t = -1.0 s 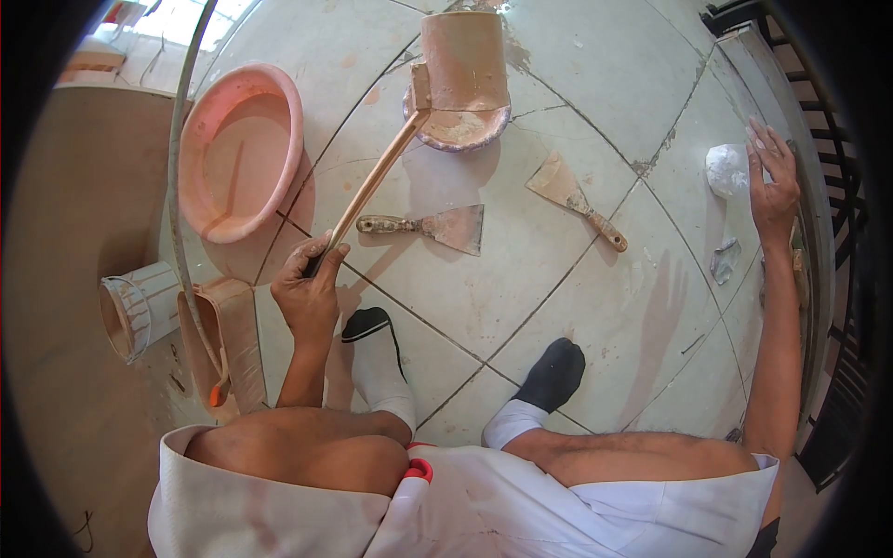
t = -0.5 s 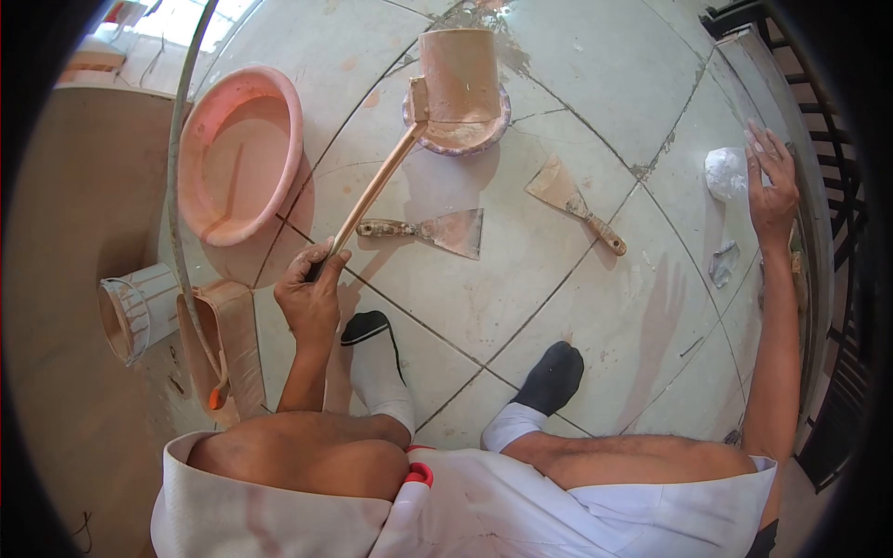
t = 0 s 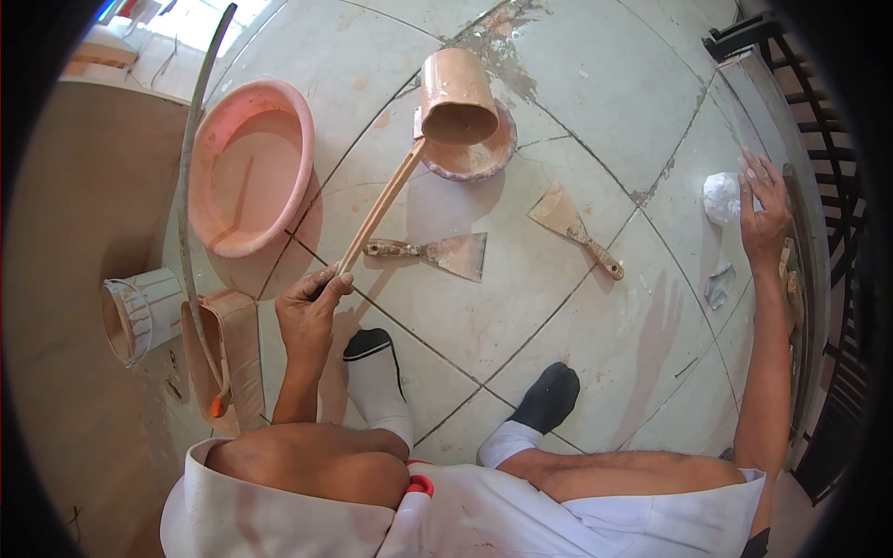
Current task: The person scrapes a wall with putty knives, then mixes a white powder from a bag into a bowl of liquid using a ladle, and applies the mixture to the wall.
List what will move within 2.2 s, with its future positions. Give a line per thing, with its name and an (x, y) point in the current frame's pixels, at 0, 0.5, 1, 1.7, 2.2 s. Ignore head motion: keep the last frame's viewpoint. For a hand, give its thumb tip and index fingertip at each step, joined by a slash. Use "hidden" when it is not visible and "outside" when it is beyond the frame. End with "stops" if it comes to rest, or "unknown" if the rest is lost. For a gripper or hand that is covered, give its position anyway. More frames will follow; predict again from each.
long-handled ladle: (417, 149) (353, 119) (231, 196) (236, 186) (236, 186)
wide putty knife with dark worn handle: (434, 252) (434, 252) (434, 252) (434, 252) (416, 243)
left hand: (349, 278)/(343, 266) (304, 280)/(304, 272) (252, 322)/(252, 312) (354, 297)/(318, 250) (390, 271)/(383, 252)

